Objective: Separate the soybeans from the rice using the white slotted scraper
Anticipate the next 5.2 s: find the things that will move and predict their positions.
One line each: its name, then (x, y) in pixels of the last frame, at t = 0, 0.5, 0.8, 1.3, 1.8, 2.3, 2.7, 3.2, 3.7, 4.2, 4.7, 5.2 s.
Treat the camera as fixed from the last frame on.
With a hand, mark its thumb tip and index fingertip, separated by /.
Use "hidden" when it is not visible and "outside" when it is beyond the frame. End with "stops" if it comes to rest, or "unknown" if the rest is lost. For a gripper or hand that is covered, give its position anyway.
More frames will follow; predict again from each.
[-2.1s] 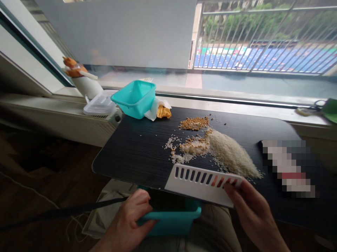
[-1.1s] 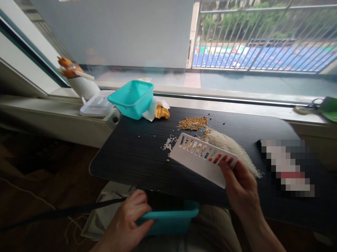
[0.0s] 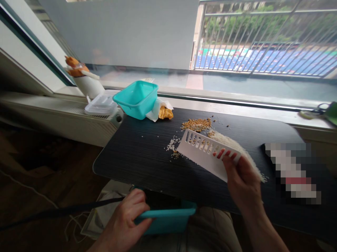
white slotted scraper: (209, 155) (208, 153) (209, 153) (207, 152) (206, 153) (203, 154) (202, 156) (202, 159) (204, 159) (194, 189) (225, 160) (223, 163)
teal plastic container: (164, 211) (164, 212) (163, 211) (163, 211) (164, 211) (164, 211) (164, 211) (164, 212) (161, 211) (166, 215) (176, 217) (185, 220)
right hand: (224, 155)/(219, 154) (222, 153)/(218, 153) (224, 152)/(220, 151) (223, 151)/(219, 151) (223, 151)/(219, 151) (220, 151)/(216, 151) (219, 153)/(215, 153) (219, 159)/(215, 158) (222, 158)/(218, 156) (216, 187)/(211, 182) (244, 165)/(237, 162) (241, 167)/(233, 164)

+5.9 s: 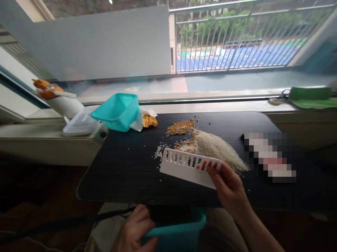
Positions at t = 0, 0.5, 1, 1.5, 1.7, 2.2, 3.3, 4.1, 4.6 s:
white slotted scraper: (190, 167) (194, 189) (214, 160) (207, 158) (208, 161) (225, 167) (204, 163) (202, 178) (209, 154)
teal plastic container: (173, 226) (166, 227) (181, 227) (182, 227) (182, 227) (182, 228) (181, 227) (175, 226) (181, 227)
left hand: (152, 228)/(153, 238) (148, 228)/(147, 240) (160, 229)/(162, 240) (160, 229)/(162, 241) (161, 229)/(162, 242) (159, 229)/(162, 241) (161, 230)/(162, 241) (155, 229)/(155, 242) (159, 231)/(160, 242)
right hand: (207, 166)/(201, 166) (215, 185)/(209, 182) (231, 160)/(226, 159) (225, 157)/(221, 158) (227, 158)/(222, 159) (244, 164)/(240, 164) (220, 163)/(214, 164) (221, 173)/(216, 173) (225, 152)/(222, 153)

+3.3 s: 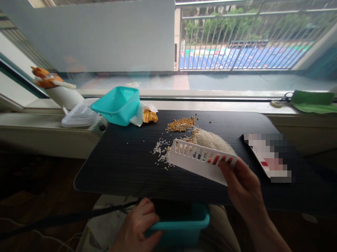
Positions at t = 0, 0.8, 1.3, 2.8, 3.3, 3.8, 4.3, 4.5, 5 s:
white slotted scraper: (202, 160) (200, 175) (208, 152) (208, 166) (204, 169) (180, 185) (176, 179) (209, 166) (214, 153)
teal plastic container: (176, 222) (170, 220) (176, 222) (175, 222) (168, 220) (153, 217) (152, 218) (167, 221) (172, 220)
left hand: (156, 224)/(156, 234) (150, 222)/(149, 234) (154, 225)/(155, 235) (153, 223)/(155, 233) (148, 221)/(151, 232) (136, 217)/(136, 231) (135, 220)/(135, 232) (146, 224)/(147, 235) (153, 221)/(154, 231)
right hand: (218, 161)/(213, 161) (219, 171)/(214, 171) (224, 150)/(221, 151) (228, 161)/(223, 163) (223, 163)/(220, 165) (196, 175)/(192, 178) (193, 174)/(189, 174) (223, 166)/(222, 164) (229, 154)/(226, 153)

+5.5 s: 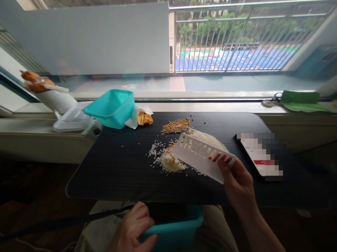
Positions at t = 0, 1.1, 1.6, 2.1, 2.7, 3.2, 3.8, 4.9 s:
white slotted scraper: (203, 157) (214, 161) (220, 168) (221, 162) (218, 166) (218, 168) (208, 177) (205, 174)
teal plastic container: (171, 224) (190, 229) (191, 229) (191, 229) (191, 229) (191, 229) (191, 229) (175, 228)
left hand: (152, 226)/(153, 238) (165, 234)/(167, 243) (165, 234)/(168, 243) (164, 234)/(168, 243) (166, 233)/(168, 244) (167, 232)/(167, 243) (168, 232)/(168, 242) (153, 231)/(155, 242)
right hand: (219, 159)/(216, 157) (231, 159)/(227, 160) (238, 163)/(234, 164) (238, 159)/(235, 161) (237, 160)/(235, 164) (237, 162)/(234, 165) (227, 171)/(221, 170) (223, 172)/(220, 171)

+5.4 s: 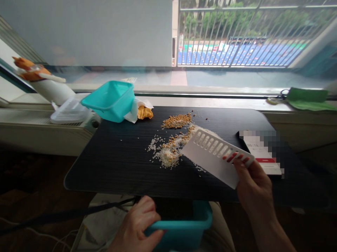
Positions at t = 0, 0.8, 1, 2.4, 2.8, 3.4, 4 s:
white slotted scraper: (217, 157) (197, 170) (189, 175) (203, 169) (180, 186) (212, 160) (206, 166)
teal plastic container: (178, 222) (174, 221) (167, 220) stops
left hand: (155, 223)/(157, 234) (151, 222)/(152, 234) (146, 219)/(147, 231) (149, 220)/(150, 230) (146, 220)/(147, 232) (149, 219)/(151, 230) (149, 219)/(151, 230)
right hand: (235, 157)/(233, 156) (217, 166)/(212, 168) (207, 170)/(202, 173) (222, 167)/(219, 166) (200, 178)/(195, 179) (228, 158)/(225, 158) (223, 163)/(220, 164)

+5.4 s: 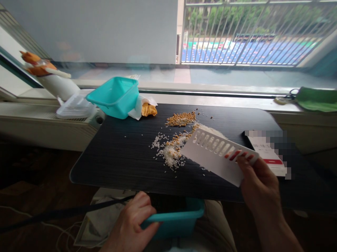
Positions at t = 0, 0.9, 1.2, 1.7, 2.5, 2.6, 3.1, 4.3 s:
white slotted scraper: (220, 155) (221, 169) (216, 173) (207, 182) (210, 159) (211, 160) (212, 167) (220, 156)
right hand: (237, 155)/(234, 154) (241, 166)/(239, 166) (237, 168)/(232, 169) (228, 174)/(223, 174) (228, 154)/(226, 156) (229, 156)/(226, 157) (232, 162)/(228, 164) (236, 156)/(236, 154)

